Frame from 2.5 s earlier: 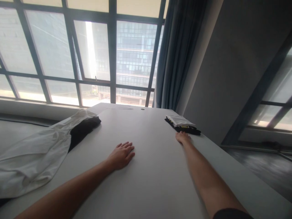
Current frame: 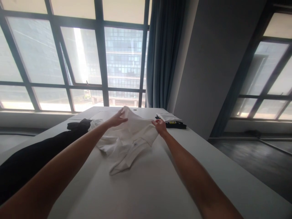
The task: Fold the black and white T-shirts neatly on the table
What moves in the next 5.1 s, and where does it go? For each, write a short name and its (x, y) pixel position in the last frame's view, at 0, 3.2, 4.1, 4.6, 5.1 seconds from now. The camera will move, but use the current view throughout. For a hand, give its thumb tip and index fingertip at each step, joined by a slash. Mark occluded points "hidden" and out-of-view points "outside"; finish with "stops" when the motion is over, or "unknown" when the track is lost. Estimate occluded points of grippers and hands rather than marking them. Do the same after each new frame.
white T-shirt: (128, 137) (127, 143) (126, 143) (125, 141) (126, 135)
left hand: (128, 120)/(125, 110) (95, 137)/(96, 134) (106, 126)/(104, 123) (108, 132)/(104, 128) (108, 130)/(105, 127)
right hand: (152, 121)/(153, 123) (160, 135)/(156, 134) (147, 130)/(149, 127) (144, 133)/(148, 129) (145, 130)/(147, 128)

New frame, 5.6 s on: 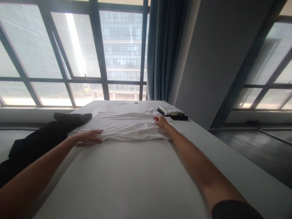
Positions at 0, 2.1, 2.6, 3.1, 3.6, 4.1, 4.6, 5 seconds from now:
white T-shirt: (127, 127) (130, 131) (129, 134) (128, 134) (126, 133) (125, 133) (129, 134) (128, 134)
left hand: (102, 140)/(104, 133) (80, 139)/(74, 140) unknown
right hand: (155, 122)/(153, 120) (178, 137)/(179, 135) (167, 129)/(170, 126) (171, 130)/(169, 127) (162, 124)/(162, 124) (167, 122)/(168, 121) unknown

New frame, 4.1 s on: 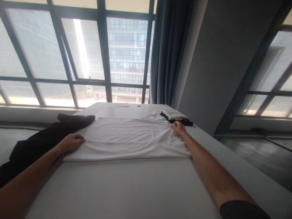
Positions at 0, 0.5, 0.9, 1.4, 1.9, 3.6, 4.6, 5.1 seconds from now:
white T-shirt: (129, 137) (132, 138) (131, 138) (131, 137) (132, 137) (134, 138) (135, 139) (132, 141)
left hand: (85, 140)/(83, 141) (99, 140)/(99, 137) (96, 144)/(97, 137) (96, 144)/(95, 137) (96, 143)/(97, 137) (96, 143)/(97, 138) (101, 139)/(99, 139) (107, 124)/(104, 126)

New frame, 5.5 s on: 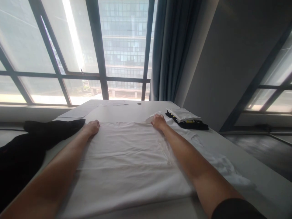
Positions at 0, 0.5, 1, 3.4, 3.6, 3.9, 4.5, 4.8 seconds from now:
white T-shirt: (132, 157) (133, 160) (133, 162) (134, 163) (135, 165) (135, 165) (134, 161) (134, 160)
left hand: (100, 125)/(99, 124) (100, 126)/(102, 123) (85, 121)/(85, 121) (65, 149)/(71, 146) (64, 149)/(71, 146) (65, 150)/(71, 146) (77, 141)/(78, 139) (86, 135)/(83, 133)
right hand: (152, 120)/(152, 118) (155, 136)/(149, 123) (175, 118)/(170, 116) (190, 154)/(185, 142) (201, 161)/(182, 140) (203, 153)/(191, 145) (179, 132)/(183, 131) (182, 125)/(181, 124)

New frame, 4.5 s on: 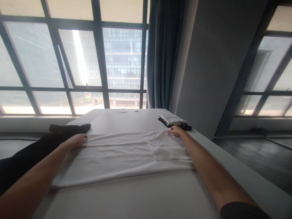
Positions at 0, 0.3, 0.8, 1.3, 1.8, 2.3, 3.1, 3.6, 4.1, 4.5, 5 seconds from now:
white T-shirt: (130, 155) (131, 155) (131, 155) (131, 156) (122, 145) (119, 139) (123, 138) (143, 143) (144, 144) (144, 144) (142, 138)
left hand: (86, 140)/(86, 139) (93, 136)/(90, 135) (93, 134)/(90, 135) (90, 134)/(88, 135) (87, 139)/(83, 140) (82, 151)/(76, 151) (91, 146)/(90, 142) (120, 160)/(125, 158) (117, 163)/(123, 161) (121, 160)/(120, 164) (121, 130)/(121, 137)
right hand: (166, 132)/(170, 131) (169, 127)/(168, 126) (169, 136)/(168, 129) (170, 136)/(171, 133) (154, 109)/(154, 104) (137, 136)/(142, 131) (138, 143)/(138, 141) unknown

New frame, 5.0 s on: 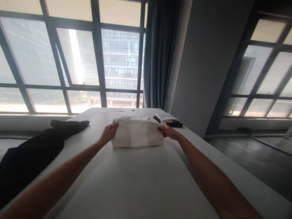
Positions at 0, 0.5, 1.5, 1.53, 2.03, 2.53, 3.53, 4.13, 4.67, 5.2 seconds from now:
white T-shirt: (138, 131) (137, 132) (137, 130) (137, 129) (138, 132) (139, 138) stops
left hand: (119, 124)/(118, 130) (124, 135)/(122, 130) (121, 138)/(120, 135) (120, 138)/(119, 135) (119, 140)/(118, 140) unknown
right hand: (156, 130)/(157, 132) (152, 134)/(152, 131) (156, 137)/(155, 131) (156, 136)/(155, 131) (156, 141)/(157, 137) (162, 150)/(164, 146) (154, 126)/(154, 127) (154, 129)/(154, 130) (154, 131)/(153, 129) (161, 144)/(154, 135)

